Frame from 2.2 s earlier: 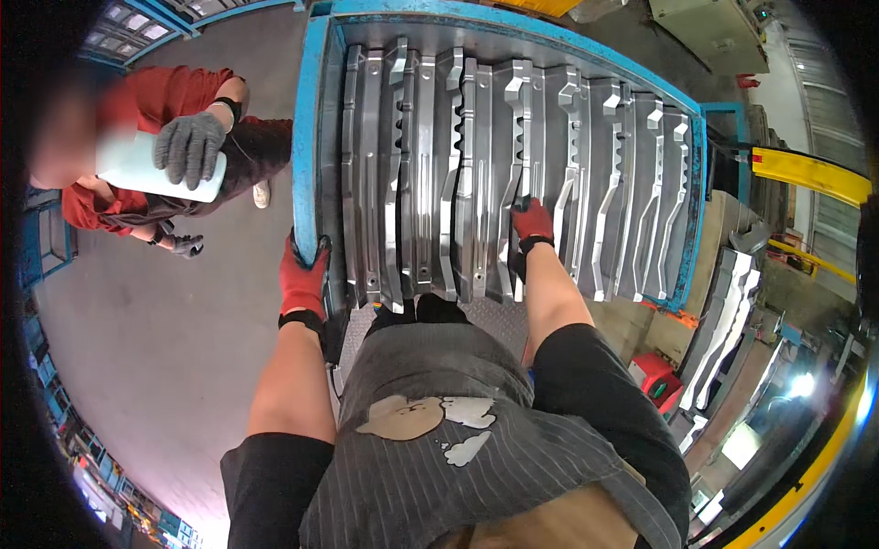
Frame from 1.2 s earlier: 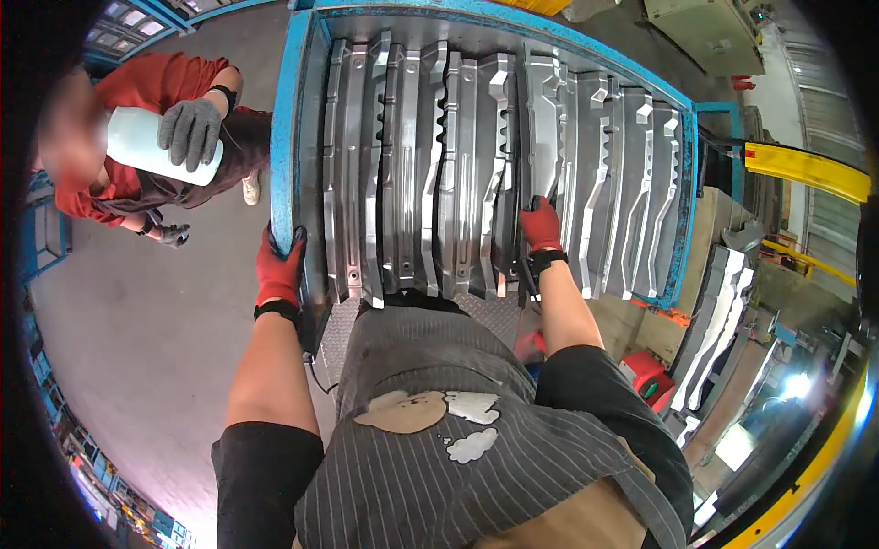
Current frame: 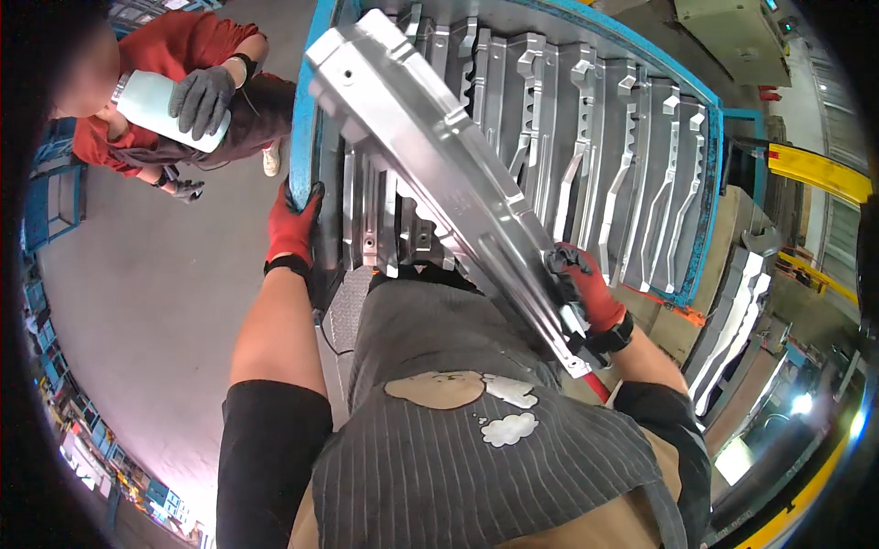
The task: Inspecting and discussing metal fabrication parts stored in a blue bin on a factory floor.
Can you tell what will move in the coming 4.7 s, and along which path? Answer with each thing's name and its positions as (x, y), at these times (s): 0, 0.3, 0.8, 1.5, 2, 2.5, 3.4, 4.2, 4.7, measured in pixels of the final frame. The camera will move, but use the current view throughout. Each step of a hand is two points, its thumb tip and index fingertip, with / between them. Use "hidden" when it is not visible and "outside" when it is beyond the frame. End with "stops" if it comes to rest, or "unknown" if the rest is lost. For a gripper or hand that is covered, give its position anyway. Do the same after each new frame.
long stamped silver metal panel: (446, 178) (423, 206) (454, 201) (551, 143) (543, 140) (577, 146) (567, 155) stops
left hand: (318, 194)/(292, 177) (315, 194)/(286, 176) (315, 193)/(287, 178) (317, 190)/(294, 176) (314, 193)/(292, 175) (315, 193)/(292, 176) (316, 202)/(292, 182) (339, 193)/(304, 171) (341, 189)/(309, 169)
right hand: (560, 266)/(553, 245) (550, 280)/(537, 258) (554, 277)/(547, 256) (553, 198)/(561, 184) (528, 183)/(542, 180) (557, 205)/(567, 201) (515, 174)/(534, 164) (457, 219)/(459, 208) (439, 157)/(448, 149)

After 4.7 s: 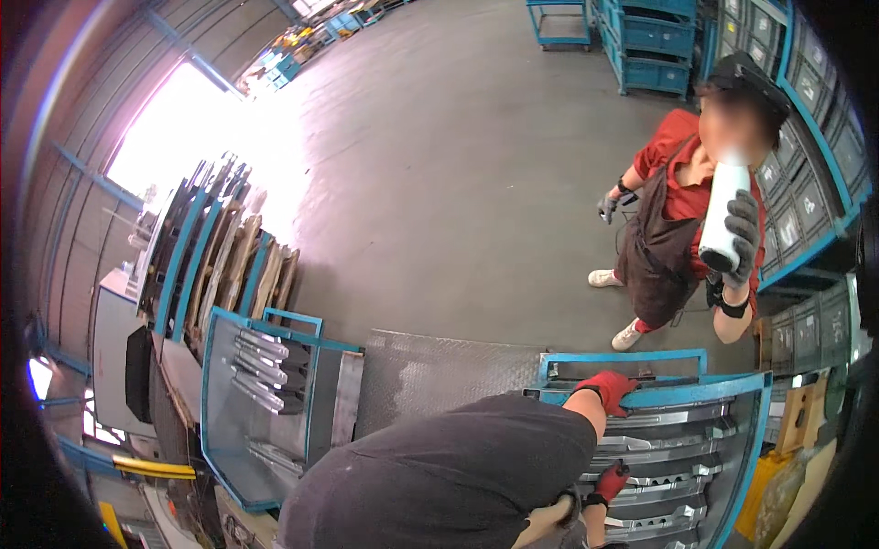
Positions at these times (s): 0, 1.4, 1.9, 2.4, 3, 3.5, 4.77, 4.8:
left hand: (622, 416)/(636, 383) (613, 403)/(631, 375) (615, 403)/(634, 375) (620, 404)/(633, 375) (615, 397)/(632, 372) stops
right hand: (618, 461)/(621, 465) (609, 432)/(609, 442) (556, 465)/(557, 469) (570, 472)/(566, 482) (604, 486)/(612, 508) (602, 480)/(610, 495) stops

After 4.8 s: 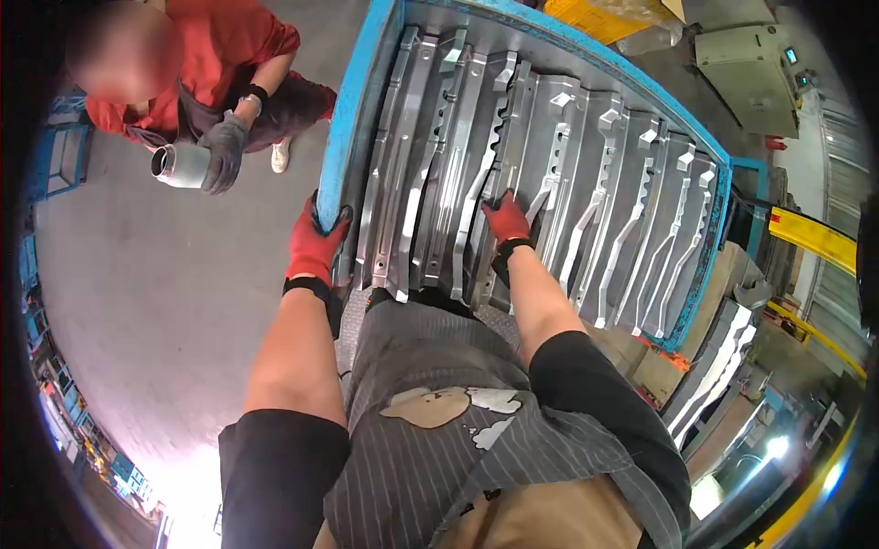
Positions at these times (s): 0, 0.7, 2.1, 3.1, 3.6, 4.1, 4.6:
left hand: (346, 219)/(316, 190) (346, 221)/(317, 192) (344, 216)/(319, 191) (332, 216)/(311, 192) (334, 218)/(311, 192) (329, 215)/(307, 194) (325, 216)/(306, 197)
right hand: (485, 206)/(509, 192) (483, 197)/(499, 169) (465, 259)/(474, 244) (534, 180)/(543, 181) (542, 183)/(541, 181) (575, 216)/(609, 216) (584, 235)/(592, 236)

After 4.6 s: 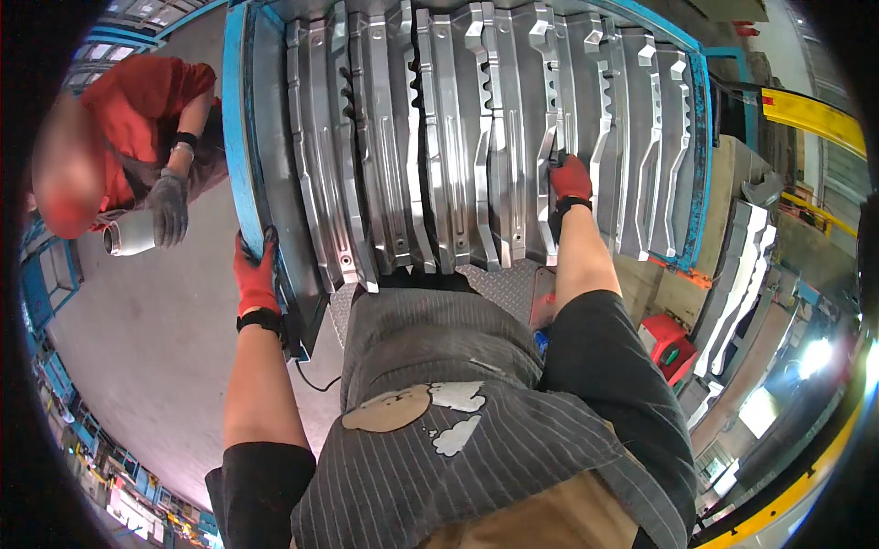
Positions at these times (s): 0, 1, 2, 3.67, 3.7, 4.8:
left hand: (270, 238)/(249, 226) (272, 238)/(247, 223) (268, 233)/(246, 220) (292, 232)/(257, 214) (293, 231)/(259, 213) (298, 230)/(264, 212)
right hand: (555, 165)/(566, 162) (558, 167)/(570, 164) (467, 201)/(474, 199) (317, 147)/(305, 135) (318, 143)/(306, 135) (355, 277)/(352, 258)

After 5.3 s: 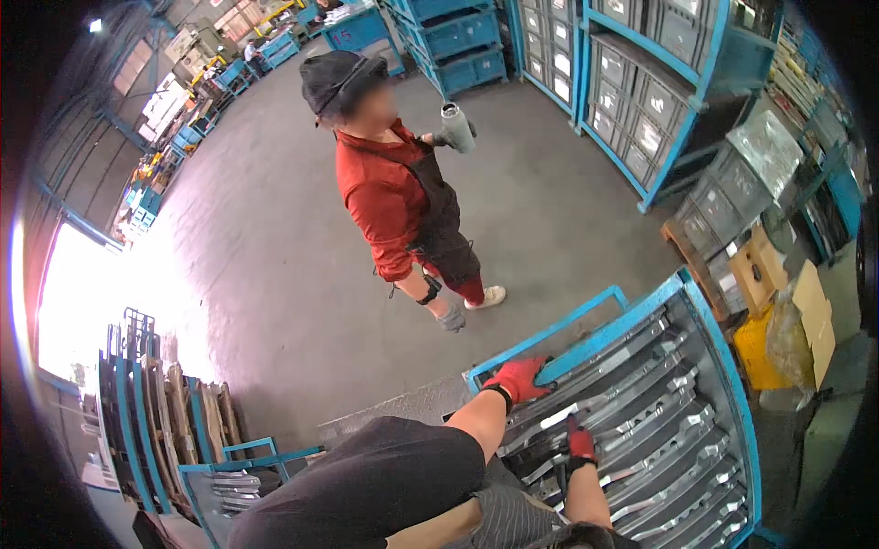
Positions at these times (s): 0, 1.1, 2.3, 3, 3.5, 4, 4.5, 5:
left hand: (547, 390)/(546, 354) (530, 391)/(528, 356) (531, 386)/(531, 353) (535, 381)/(532, 346) (544, 385)/(540, 351) (539, 387)/(535, 354) (532, 377)/(530, 347) (538, 371)/(546, 336)
right hand: (569, 426)/(579, 419) (531, 434)/(539, 428) (527, 458)/(529, 455) (543, 491)/(544, 499) (542, 494)/(546, 490) (558, 473)/(563, 470) (549, 485)/(551, 484) (589, 460)/(600, 460)

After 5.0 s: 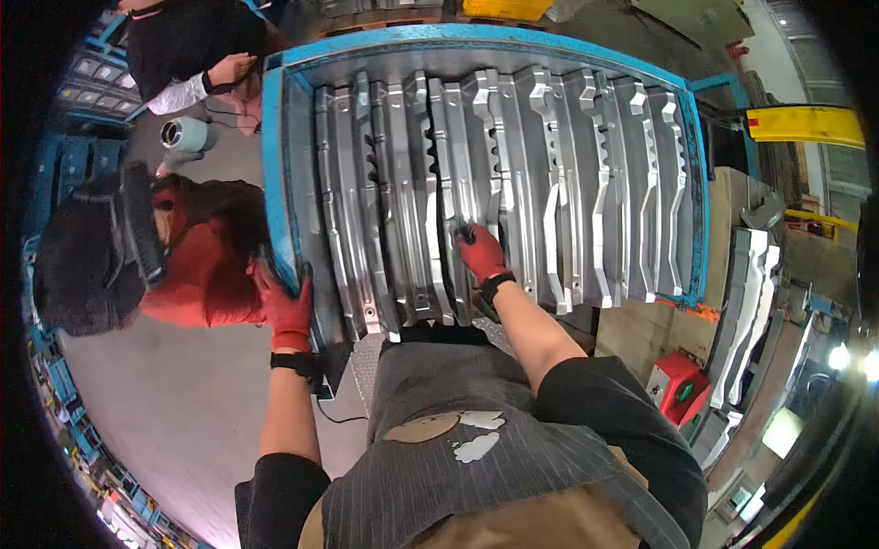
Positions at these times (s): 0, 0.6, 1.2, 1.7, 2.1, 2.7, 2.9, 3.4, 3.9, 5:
long stamped silver metal panel: (538, 181) (538, 181) (538, 181) (538, 181) (542, 170) (545, 171) (545, 169) (545, 170) (541, 175) (557, 189)
left hand: (300, 274)/(261, 255) (293, 219)/(262, 199) (296, 217)/(262, 196) (298, 217)/(263, 197) (297, 217)/(262, 197) (298, 215)/(263, 195) (296, 218)/(264, 196) (296, 219)/(264, 198) (295, 216)/(263, 193) (285, 206)/(256, 186)
right hand: (456, 238)/(467, 223) (539, 177)/(560, 168) (500, 199)/(519, 177) (509, 206)/(524, 181) (517, 203)/(535, 175) (525, 206)/(535, 175) (525, 202)/(534, 173) (527, 206)/(529, 177) (509, 205)/(529, 170) (445, 313)/(449, 305)

